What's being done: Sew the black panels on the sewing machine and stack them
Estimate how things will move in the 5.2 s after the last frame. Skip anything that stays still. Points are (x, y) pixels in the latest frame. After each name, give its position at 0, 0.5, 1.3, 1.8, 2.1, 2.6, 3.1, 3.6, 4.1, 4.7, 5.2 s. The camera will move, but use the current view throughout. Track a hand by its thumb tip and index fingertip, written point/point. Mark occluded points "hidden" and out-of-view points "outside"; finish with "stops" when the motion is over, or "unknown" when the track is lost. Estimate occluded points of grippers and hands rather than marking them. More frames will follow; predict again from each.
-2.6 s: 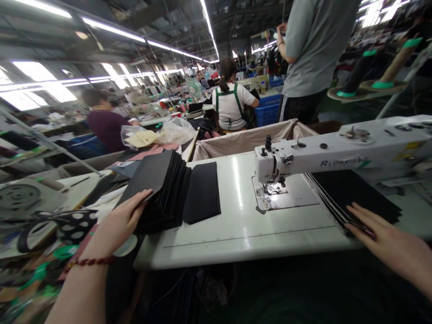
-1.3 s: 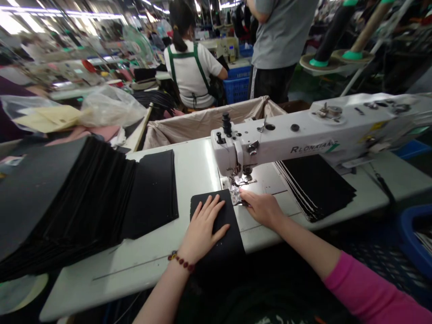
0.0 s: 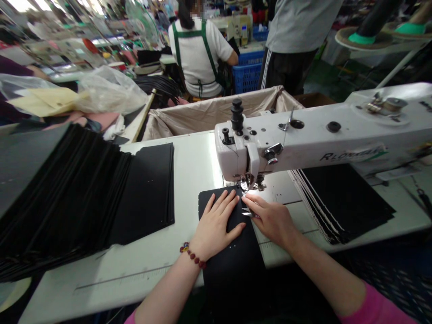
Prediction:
black panel with beige backing: (232, 255) (231, 253) (231, 249) (228, 237) (226, 222) (222, 199) (217, 183) (215, 171) (213, 166) stops
left hand: (243, 224)/(243, 198) (242, 224)/(242, 198) (238, 220)/(242, 201) (238, 220)/(242, 202) (237, 219)/(242, 203) (234, 215)/(240, 202) (232, 214)/(239, 202) (232, 211)/(238, 198) (233, 209)/(236, 191) stops

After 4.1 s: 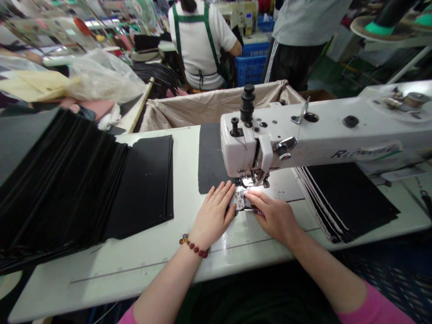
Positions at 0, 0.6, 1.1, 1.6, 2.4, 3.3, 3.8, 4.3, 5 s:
black panel with beige backing: (215, 160) (214, 158) (214, 158) (214, 160) (210, 206) (213, 264) (217, 267) (214, 265) outside
small thread snips: (252, 210) (254, 209) (254, 209) (253, 209) (257, 209) (317, 254) (286, 273) (301, 270) (345, 251)
left hand: (235, 206)/(238, 187) (236, 206)/(238, 186) (236, 205)/(237, 185) (236, 205)/(234, 183) (230, 209)/(219, 193) (267, 279)/(268, 259) (273, 278)/(275, 275) (239, 322)/(236, 306) (127, 300)/(133, 273)
right hand: (259, 211)/(246, 194) (258, 211)/(246, 194) (258, 211)/(246, 194) (260, 211)/(247, 194) (260, 211)/(249, 196) (309, 255)/(297, 241) (289, 281)/(292, 283) (290, 279)/(293, 266) (327, 260)/(318, 250)

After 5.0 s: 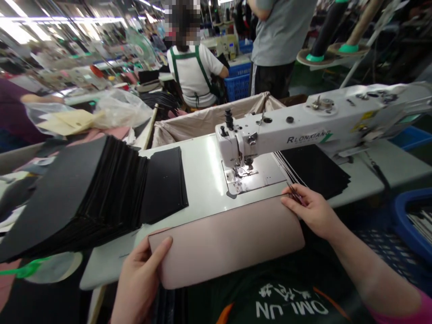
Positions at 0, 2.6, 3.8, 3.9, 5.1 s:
black panel with beige backing: (229, 241) (38, 197) (129, 145) stops
black panel with beige backing: (316, 170) (317, 170) (234, 231) (235, 231) (233, 220)
small thread snips: (294, 193) (321, 197) (247, 190) stops
left hand: (169, 239)/(168, 232) (82, 221)/(81, 203) (238, 203)/(238, 185) (239, 202)/(239, 184) (239, 200)/(238, 181)
right hand: (283, 199)/(282, 199) (320, 202)/(312, 191) (251, 191)/(241, 180) stops

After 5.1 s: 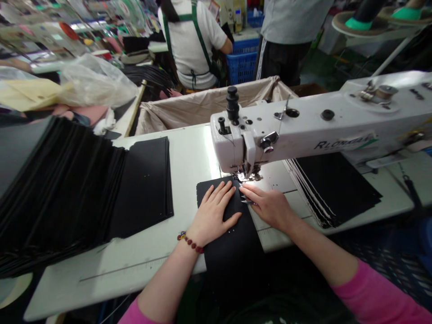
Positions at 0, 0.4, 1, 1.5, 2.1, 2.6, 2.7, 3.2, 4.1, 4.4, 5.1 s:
black panel with beige backing: (229, 236) (229, 233) (224, 219) (220, 198) (215, 178) (211, 167) (211, 165) (209, 157) stops
left hand: (239, 215)/(238, 190) (237, 213)/(239, 192) (235, 212)/(238, 193) (235, 211)/(238, 194) (233, 210)/(236, 192) (232, 206)/(234, 190) (231, 204)/(234, 188) (233, 203)/(231, 181) (232, 203)/(231, 181) (232, 194)/(231, 178) (233, 194)/(231, 175)

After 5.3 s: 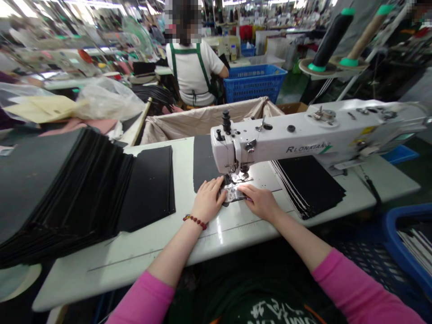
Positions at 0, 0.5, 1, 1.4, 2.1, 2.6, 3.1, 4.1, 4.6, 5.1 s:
black panel with beige backing: (206, 163) (194, 244) (213, 231) (217, 230) (215, 230) (213, 231) (214, 230) (218, 229) (220, 228) (223, 227)
small thread snips: (245, 198) (243, 206) (285, 223) (279, 244) (283, 235) (281, 234) (279, 239) (282, 238) (278, 238) (276, 237)
left hand: (225, 191)/(223, 178) (184, 287)/(201, 255) (253, 246)/(256, 230) (262, 241)/(263, 241) (224, 276)/(220, 270) (207, 265)/(207, 240) (256, 241)/(265, 231) (258, 240)/(266, 232) (268, 234)/(268, 235) (268, 233)/(267, 235)
right hand: (248, 199)/(238, 189) (246, 209)/(235, 199) (279, 221)/(271, 215) (279, 250)/(280, 250) (275, 240)/(278, 238) (272, 237)/(272, 227) (277, 242)/(279, 243) (278, 238)/(277, 243) (280, 243)/(281, 245) (278, 242)/(280, 244)

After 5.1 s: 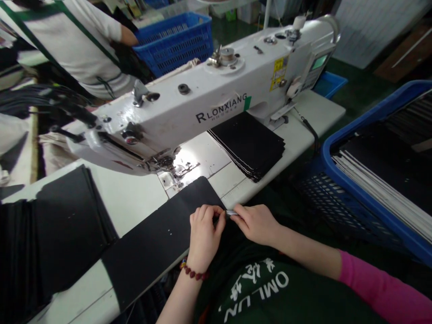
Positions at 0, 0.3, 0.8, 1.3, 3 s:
black panel with beige backing: (166, 235) (166, 235) (164, 236) (132, 296) hidden
small thread snips: (232, 213) (231, 213) (233, 211) (211, 193) (172, 234)
left hand: (223, 214)/(222, 216) (224, 213)/(224, 215) (164, 276)/(159, 254) outside unknown
right hand: (234, 218)/(238, 218) (232, 218)/(236, 217) (228, 220)/(225, 205) (198, 204)/(202, 204) (140, 252)/(118, 212)

